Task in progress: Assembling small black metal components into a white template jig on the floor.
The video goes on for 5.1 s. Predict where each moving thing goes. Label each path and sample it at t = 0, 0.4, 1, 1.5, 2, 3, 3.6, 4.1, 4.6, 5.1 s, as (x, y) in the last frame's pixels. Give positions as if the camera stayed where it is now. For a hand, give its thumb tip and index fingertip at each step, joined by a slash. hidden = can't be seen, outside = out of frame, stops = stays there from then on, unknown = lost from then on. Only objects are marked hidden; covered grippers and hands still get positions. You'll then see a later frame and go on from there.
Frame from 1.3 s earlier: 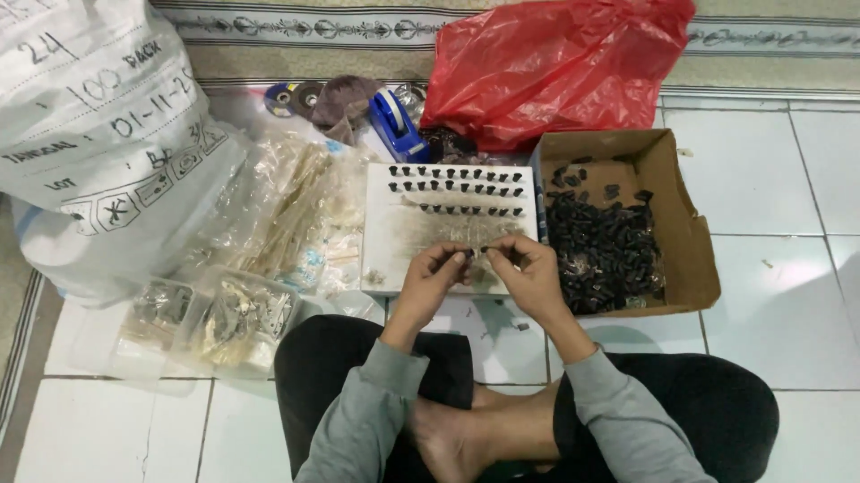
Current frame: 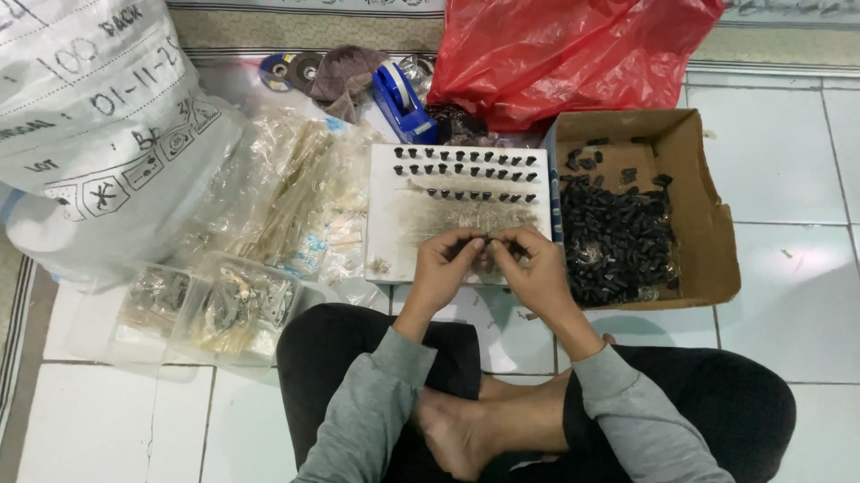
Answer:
small black component: (485, 240) (474, 224) (420, 195) stops
left hand: (480, 240)/(486, 232) (454, 238)/(452, 215) (417, 230)/(402, 199) (413, 230)/(401, 198) (432, 235)/(431, 237) (603, 243)/(607, 233) (609, 247)/(610, 240) (613, 253)/(615, 255) (608, 249)/(607, 264) (517, 261)/(514, 243)
right hand: (496, 243)/(493, 240) (483, 228)/(481, 223) (427, 199)/(427, 193) (426, 202)/(423, 190) (576, 228)/(575, 222) (618, 258)/(615, 247) (630, 242)/(625, 238) (627, 244)/(617, 245) (638, 242)/(630, 251) (600, 227)/(596, 218)

